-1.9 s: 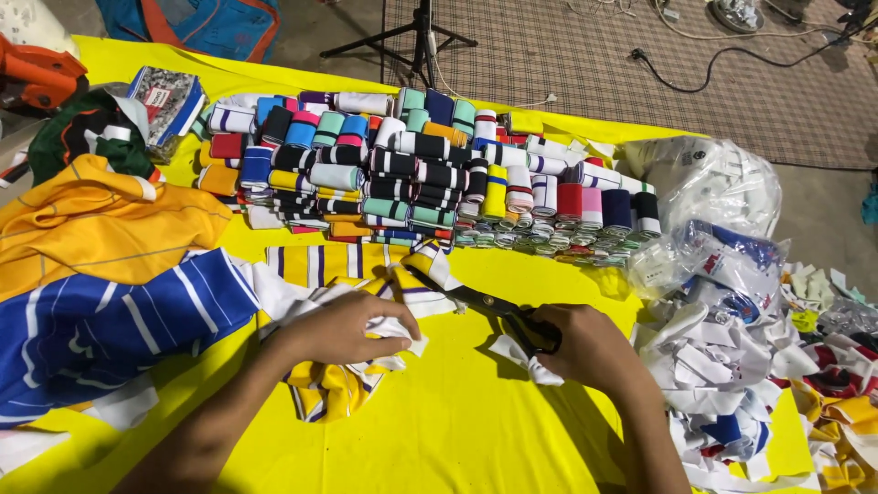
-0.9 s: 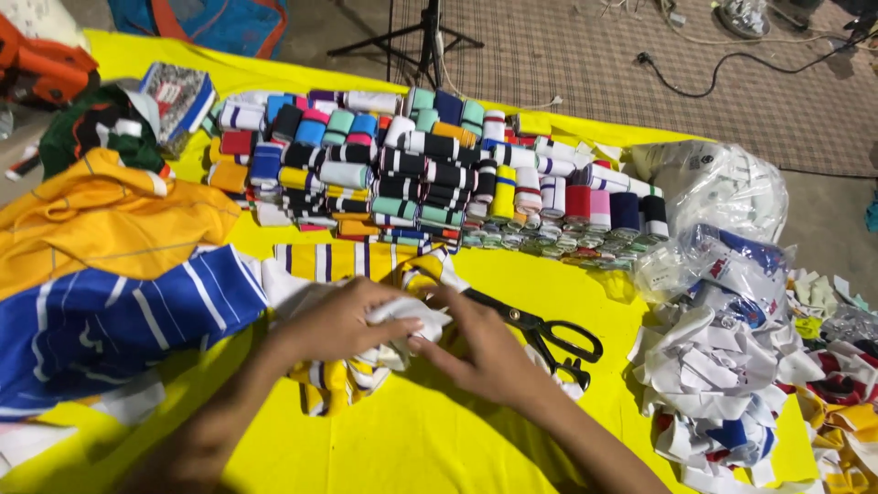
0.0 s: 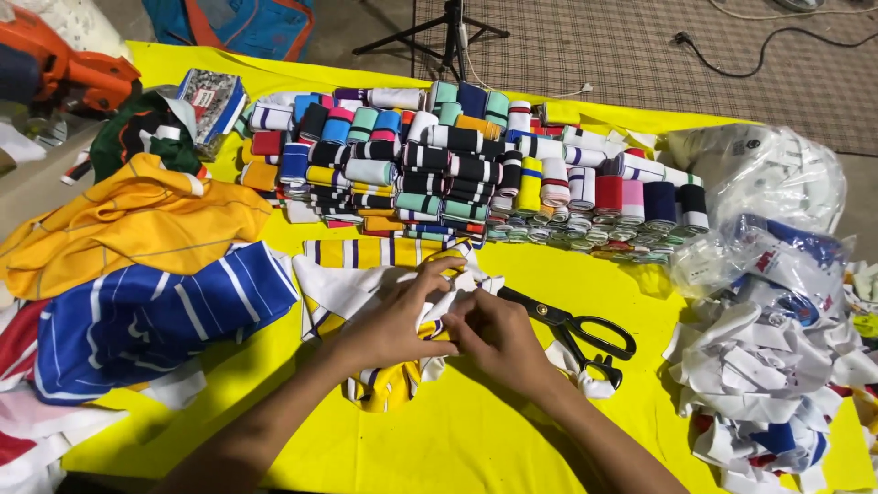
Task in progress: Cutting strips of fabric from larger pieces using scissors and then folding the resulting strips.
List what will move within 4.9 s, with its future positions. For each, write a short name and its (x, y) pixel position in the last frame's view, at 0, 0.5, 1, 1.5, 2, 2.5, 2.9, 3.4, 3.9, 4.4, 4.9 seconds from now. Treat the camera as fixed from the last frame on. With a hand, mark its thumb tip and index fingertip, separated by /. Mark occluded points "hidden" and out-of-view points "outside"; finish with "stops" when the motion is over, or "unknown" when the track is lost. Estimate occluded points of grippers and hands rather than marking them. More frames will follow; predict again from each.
yellow fabric with white and purple stripes: (388, 316) (392, 311) (415, 294) (371, 305) (319, 280) (401, 320) (414, 300) (405, 284) (402, 277) stops
left hand: (449, 356)/(457, 280) (455, 358)/(456, 264) (392, 316)/(410, 281) (337, 279)/(348, 259) (383, 315)/(398, 301) (417, 294)/(411, 258) (433, 324)/(414, 360) (413, 314)/(414, 300) (465, 310)/(448, 341) (415, 287)/(417, 280) (450, 316)/(435, 284)
right hand: (446, 327)/(450, 323) (456, 310)/(457, 299) (509, 274)/(510, 261) (451, 334)/(445, 327) (432, 327)/(431, 304) (449, 321)/(452, 318) (480, 303)/(464, 307) (474, 317)/(471, 288) (494, 307)/(476, 283) (482, 309)/(486, 292) (490, 298)/(502, 278)

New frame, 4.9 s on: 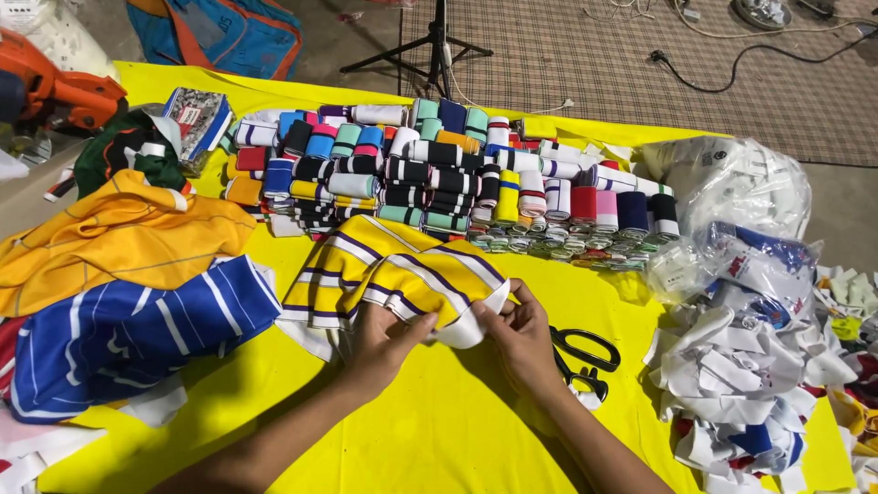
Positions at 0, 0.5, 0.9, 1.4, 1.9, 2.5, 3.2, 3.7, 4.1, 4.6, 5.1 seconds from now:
black tailor scissors: (560, 339) (560, 339) (560, 339) (532, 329) (608, 374) (687, 452) (680, 459) (510, 379) (490, 364) (479, 352) (483, 351)
yellow fabric with white and purple stripes: (391, 284) (393, 283) (384, 282) (378, 285) (393, 296) (407, 306) (388, 287) (381, 291) (379, 289) (375, 283) (377, 282)
left hand: (436, 327)/(421, 296) (438, 339)/(451, 340) (431, 312)/(444, 285) (424, 298)/(420, 258) (464, 329)/(452, 271) (443, 322)/(439, 269) (403, 277)/(392, 237) (386, 278)/(369, 235) (386, 272)/(375, 236) (405, 279)/(393, 239) (414, 288)/(400, 243)
right hand: (475, 309)/(486, 289) (486, 308)/(490, 275) (460, 337)/(475, 300) (519, 342)/(516, 321) (581, 391)/(577, 339) (577, 416)/(580, 384) (534, 439)/(561, 423) (505, 412)/(517, 416) (516, 399)/(525, 403) (507, 394)/(520, 396) (498, 395)/(514, 399)

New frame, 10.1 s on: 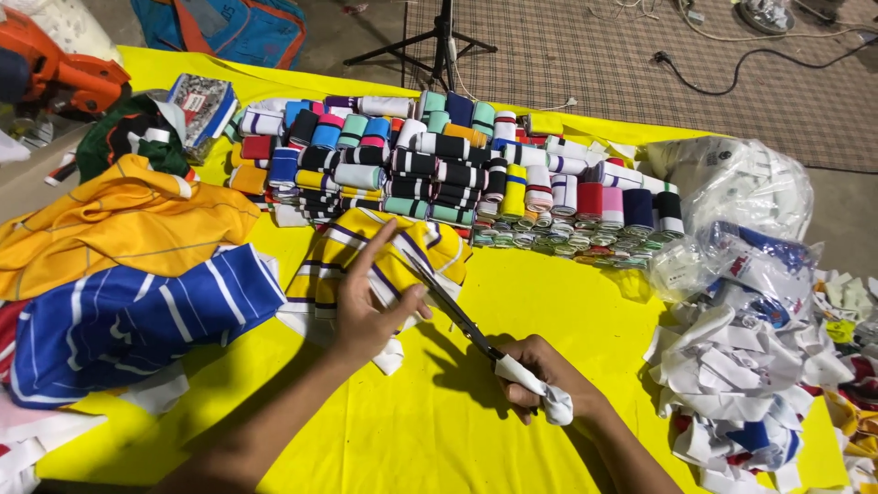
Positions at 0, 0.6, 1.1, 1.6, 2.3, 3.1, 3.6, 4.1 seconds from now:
black tailor scissors: (476, 336) (487, 348) (535, 317) (483, 342) (488, 347) (487, 294) (484, 299) (498, 296)
yellow fabric with white and purple stripes: (376, 274) (384, 276) (383, 275) (381, 277) (383, 277) (388, 286) stops
left hand: (421, 292)/(394, 227) (350, 251)/(349, 224) (392, 272)/(402, 260) (374, 263)/(387, 247) (382, 258)/(357, 210) (462, 340)/(455, 281) (452, 337)/(471, 312) (472, 336)/(470, 284)
right hand: (505, 393)/(508, 390) (523, 397)/(528, 402) (578, 371)/(549, 372) (531, 390)/(517, 395) (541, 390)/(527, 412) (461, 345)/(482, 357) (458, 348)/(479, 356) (471, 342)/(490, 350)

